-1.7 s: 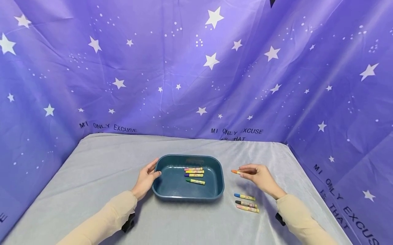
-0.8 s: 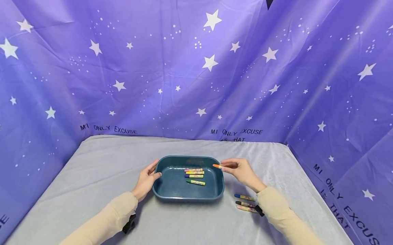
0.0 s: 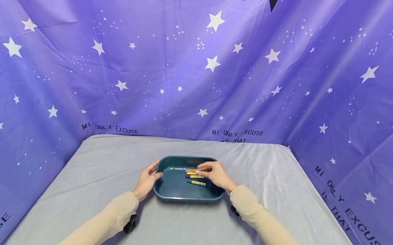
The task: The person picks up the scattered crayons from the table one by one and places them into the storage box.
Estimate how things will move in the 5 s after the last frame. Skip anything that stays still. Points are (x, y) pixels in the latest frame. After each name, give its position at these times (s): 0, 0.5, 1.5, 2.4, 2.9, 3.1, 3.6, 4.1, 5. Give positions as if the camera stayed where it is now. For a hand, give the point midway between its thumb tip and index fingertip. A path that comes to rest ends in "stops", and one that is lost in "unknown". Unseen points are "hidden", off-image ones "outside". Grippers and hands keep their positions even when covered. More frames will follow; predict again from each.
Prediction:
orange crayon: (197, 171) (195, 174) (195, 180) stops
blue crayon: (245, 198) (245, 198) (245, 198) (245, 198) (245, 198) (245, 198) (246, 198) (245, 196) (213, 168)
right hand: (200, 172) (197, 172) (196, 175) (211, 170) (236, 175) (242, 182) (246, 194) (245, 197) (215, 168)

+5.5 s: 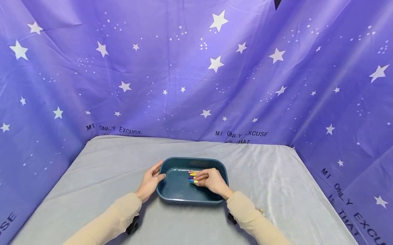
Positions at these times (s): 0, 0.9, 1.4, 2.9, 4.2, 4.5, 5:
blue crayon: (197, 182) (198, 198) stops
blackish green crayon: (251, 209) (251, 209) (251, 209) (245, 189) (200, 189) stops
right hand: (197, 183) (202, 174) (239, 189) (248, 190) (202, 183) (202, 180) (221, 182)

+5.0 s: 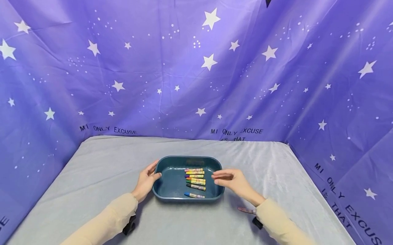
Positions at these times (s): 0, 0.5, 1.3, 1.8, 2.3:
pale pink crayon: (248, 211) (248, 211) (247, 209) (241, 189) (211, 177)
right hand: (216, 179) (242, 202) (249, 210) (243, 190) (214, 178)

